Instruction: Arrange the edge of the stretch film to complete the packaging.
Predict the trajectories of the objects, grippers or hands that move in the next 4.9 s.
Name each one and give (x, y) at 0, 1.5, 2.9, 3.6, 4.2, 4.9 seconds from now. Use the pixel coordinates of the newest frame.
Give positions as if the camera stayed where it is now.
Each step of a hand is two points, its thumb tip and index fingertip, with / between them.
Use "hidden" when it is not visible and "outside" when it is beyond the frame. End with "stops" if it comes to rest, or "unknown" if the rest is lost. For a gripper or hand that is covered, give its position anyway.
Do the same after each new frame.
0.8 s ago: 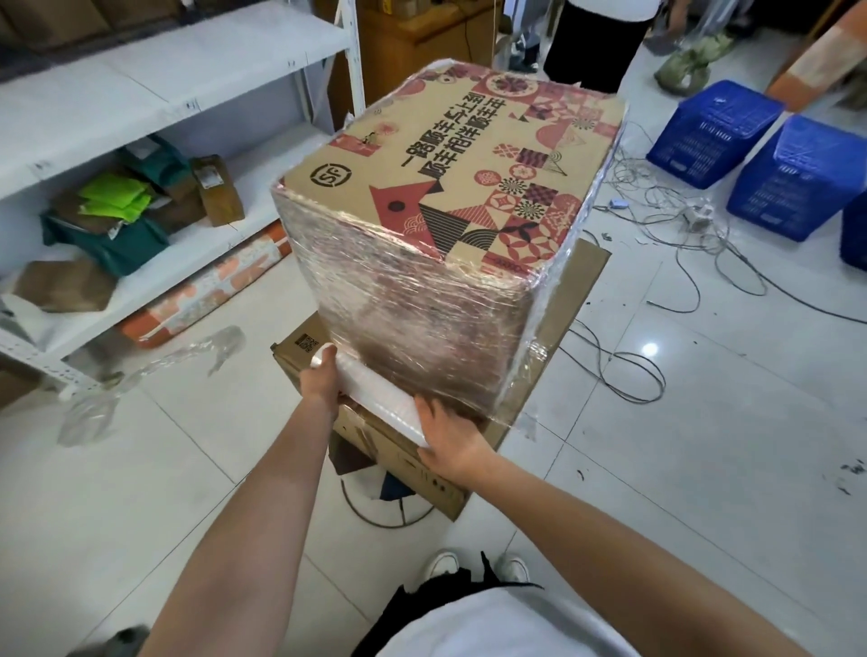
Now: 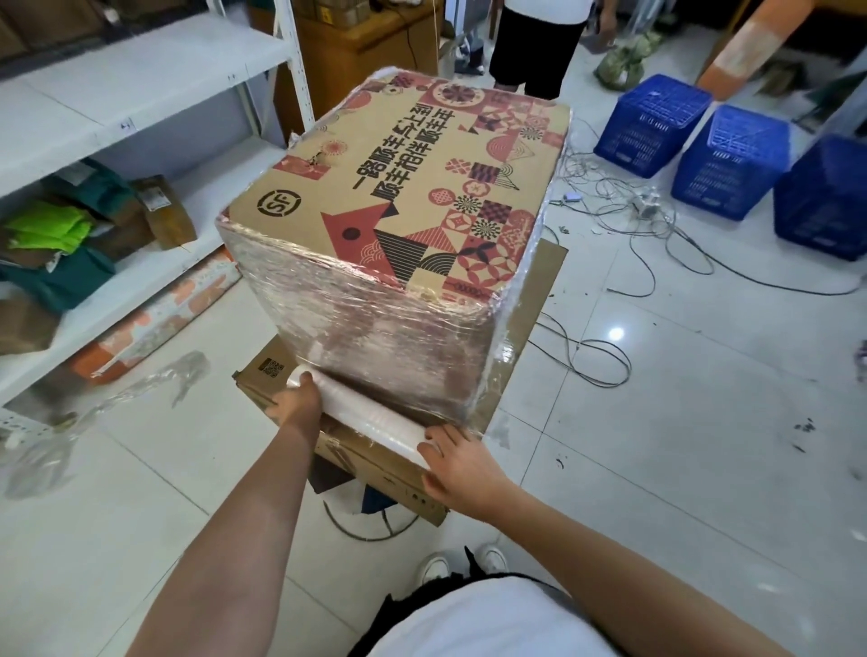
roll of stretch film: (367, 417) (388, 426) stops
left hand: (302, 371)/(271, 404) (507, 391)/(507, 365) (456, 414)/(503, 380) (508, 339)/(542, 249) (521, 288)/(501, 239) (518, 282)/(512, 252)
right hand: (427, 472)/(429, 460) (492, 414)/(493, 411) (475, 431)/(468, 404) (472, 379)/(472, 369) (501, 344)/(500, 353) (510, 375)/(506, 367)

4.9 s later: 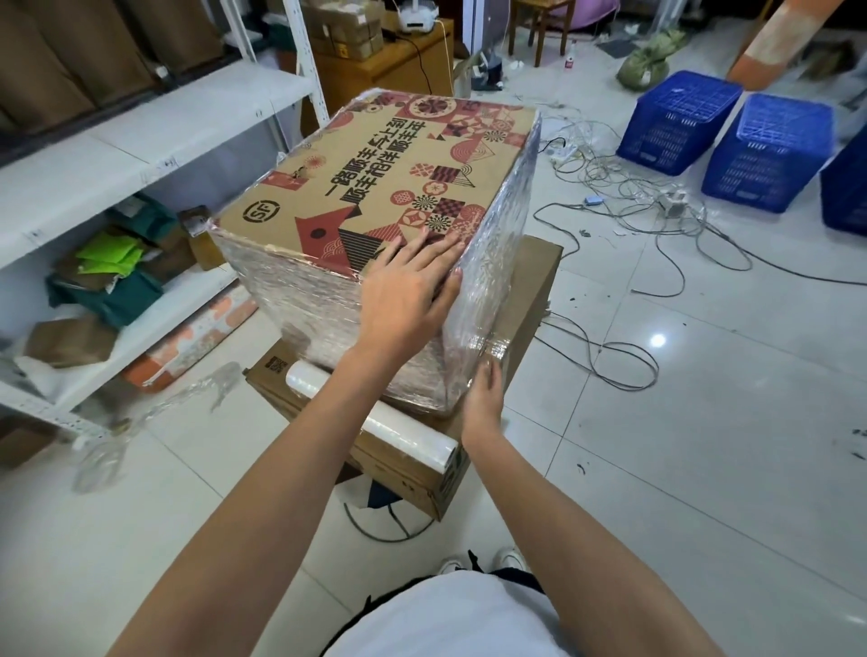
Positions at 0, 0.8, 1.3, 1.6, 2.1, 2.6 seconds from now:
film-wrapped box with red print: (390, 241) (384, 235) (380, 233) (378, 231) (383, 234) (413, 232)
left hand: (457, 263)/(457, 238) (455, 258)/(461, 244) (447, 261)/(459, 250) (425, 255)/(443, 248) (431, 264)/(449, 253) (398, 257)/(387, 217)
right hand: (480, 361)/(482, 355) (467, 357)/(455, 365) (463, 354)/(440, 371) (453, 351)/(425, 366) (454, 337)/(432, 364) (464, 334)/(442, 372)

